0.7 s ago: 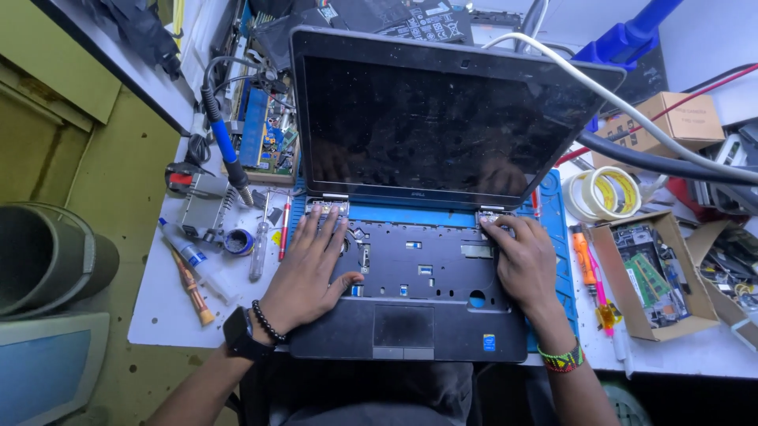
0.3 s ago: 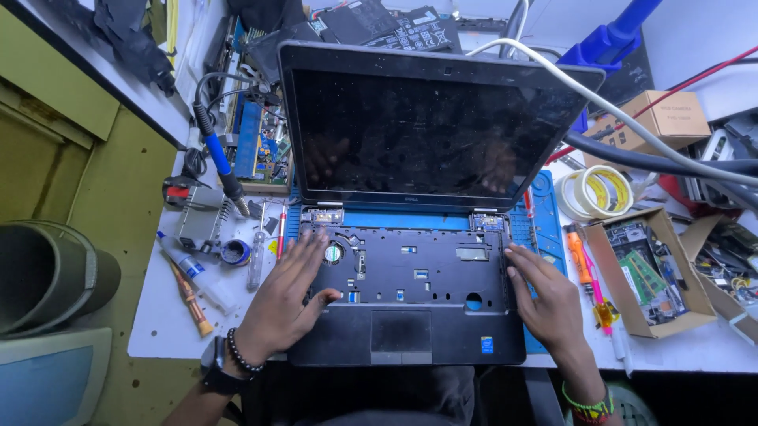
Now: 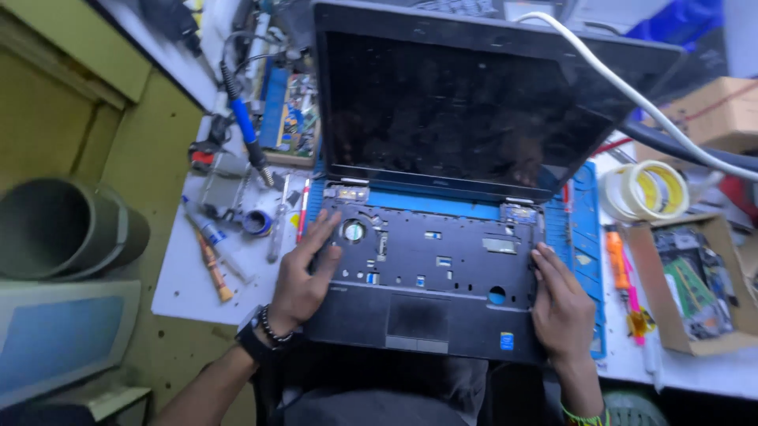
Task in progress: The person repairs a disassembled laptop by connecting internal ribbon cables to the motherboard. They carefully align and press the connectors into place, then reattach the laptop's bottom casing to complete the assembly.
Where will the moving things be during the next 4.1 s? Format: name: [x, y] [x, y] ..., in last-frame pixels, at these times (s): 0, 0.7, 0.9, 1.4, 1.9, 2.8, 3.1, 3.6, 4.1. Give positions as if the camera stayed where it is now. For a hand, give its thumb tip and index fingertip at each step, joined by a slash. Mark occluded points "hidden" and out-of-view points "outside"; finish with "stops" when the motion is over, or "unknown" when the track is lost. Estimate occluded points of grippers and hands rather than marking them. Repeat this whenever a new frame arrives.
left hand: [334, 249]/[332, 214] [341, 255]/[342, 219] [345, 253]/[343, 216] [354, 266]/[345, 268] [351, 279]/[348, 279] [355, 293]/[353, 283] [356, 282]/[359, 276] [365, 276]/[364, 275] outside
right hand: [537, 276]/[529, 253] [529, 277]/[532, 255] [532, 274]/[536, 251] [528, 277]/[532, 252] [524, 277]/[529, 252] [522, 278]/[528, 252] [523, 281]/[528, 254] [532, 282]/[535, 260] [534, 284]/[534, 268]

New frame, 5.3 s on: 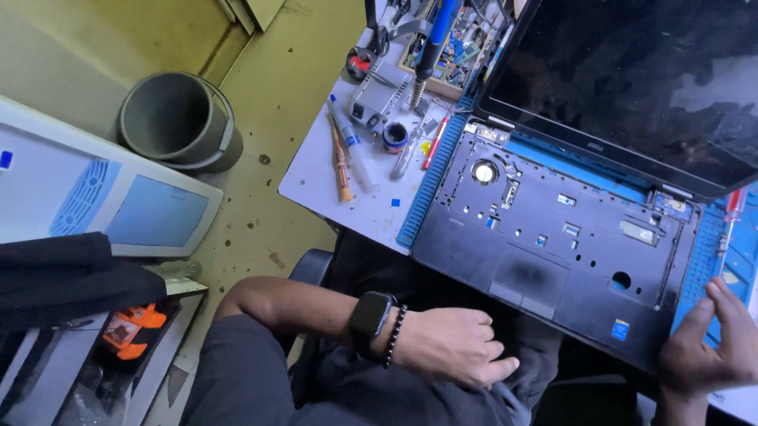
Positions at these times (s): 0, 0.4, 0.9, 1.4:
left hand: [487, 389]/[499, 365] [495, 277]/[517, 254] [494, 290]/[512, 274] [492, 276]/[495, 269]
right hand: [707, 294]/[703, 282] [703, 301]/[697, 287] [678, 285]/[679, 270] [660, 287]/[665, 270]

